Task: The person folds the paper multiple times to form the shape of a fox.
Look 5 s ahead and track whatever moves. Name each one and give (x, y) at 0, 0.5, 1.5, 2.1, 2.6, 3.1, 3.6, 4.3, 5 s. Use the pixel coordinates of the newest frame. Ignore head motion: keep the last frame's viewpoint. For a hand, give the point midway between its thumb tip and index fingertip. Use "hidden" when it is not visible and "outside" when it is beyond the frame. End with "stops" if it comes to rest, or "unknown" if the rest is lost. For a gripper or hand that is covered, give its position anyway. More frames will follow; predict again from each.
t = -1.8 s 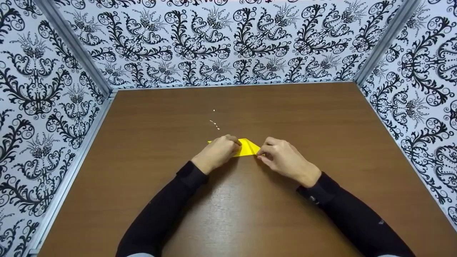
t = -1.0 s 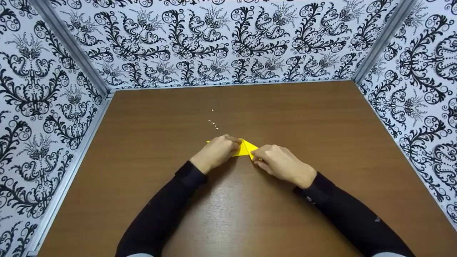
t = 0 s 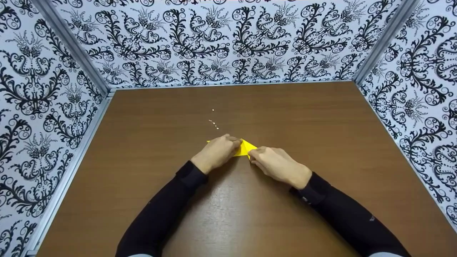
right hand: (254, 164) (253, 164) (253, 166) (251, 166) (256, 142) (249, 144) (249, 144) (252, 145) (256, 150)

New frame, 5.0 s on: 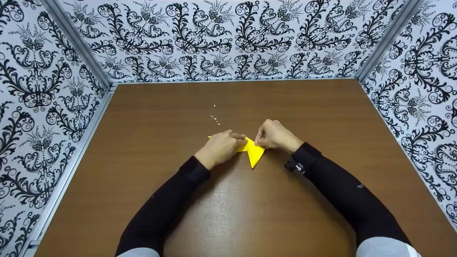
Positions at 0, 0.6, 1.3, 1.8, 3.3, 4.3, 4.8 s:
yellow origami paper: (249, 148) (249, 148) (249, 148) (249, 148) (241, 144) stops
left hand: (245, 147) (244, 147) (245, 146) (244, 147) (228, 141) (221, 143) (221, 142)
right hand: (258, 146) (265, 150) (270, 151) (256, 143) (253, 147) stops

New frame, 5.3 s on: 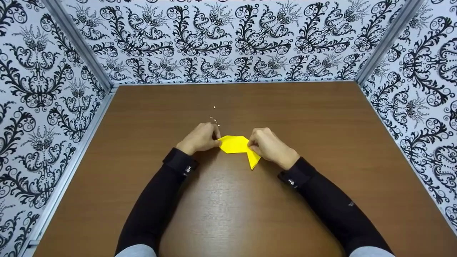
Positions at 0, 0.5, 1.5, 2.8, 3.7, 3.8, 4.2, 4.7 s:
left hand: (221, 143) (223, 137) (234, 152) (242, 162) stops

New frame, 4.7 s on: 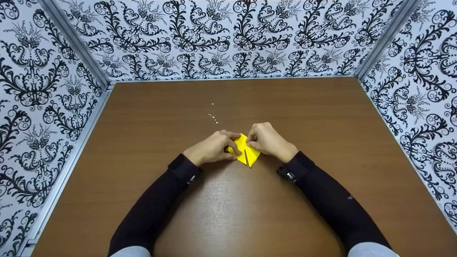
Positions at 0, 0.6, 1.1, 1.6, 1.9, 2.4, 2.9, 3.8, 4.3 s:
left hand: (239, 158) (240, 158) (240, 158) (238, 141) (241, 139) (241, 140) (237, 143) (225, 159) (225, 160)

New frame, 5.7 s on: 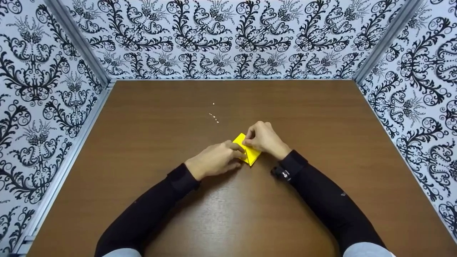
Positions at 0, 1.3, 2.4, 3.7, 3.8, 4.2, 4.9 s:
yellow origami paper: (246, 149) (246, 149) (247, 149) (247, 137) (247, 135) (246, 123) (242, 117)
left hand: (244, 165) (244, 167) (244, 167) (226, 134) (223, 132) (216, 129) (213, 127)
right hand: (245, 145) (246, 138) (244, 136) (251, 123) (252, 121) (253, 112) (249, 114)

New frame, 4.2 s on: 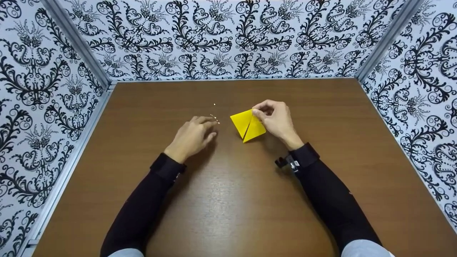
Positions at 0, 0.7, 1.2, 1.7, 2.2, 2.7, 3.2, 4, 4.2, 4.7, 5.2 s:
yellow origami paper: (248, 124) (243, 118) (241, 131) (244, 136) (245, 140) stops
left hand: (217, 130) (214, 128) (223, 130) (237, 146) (240, 157) (239, 158) stops
right hand: (255, 112) (250, 115) (246, 136) (246, 149) (248, 156) (248, 159) (253, 150) (252, 153) (259, 147) (266, 139) (259, 142)

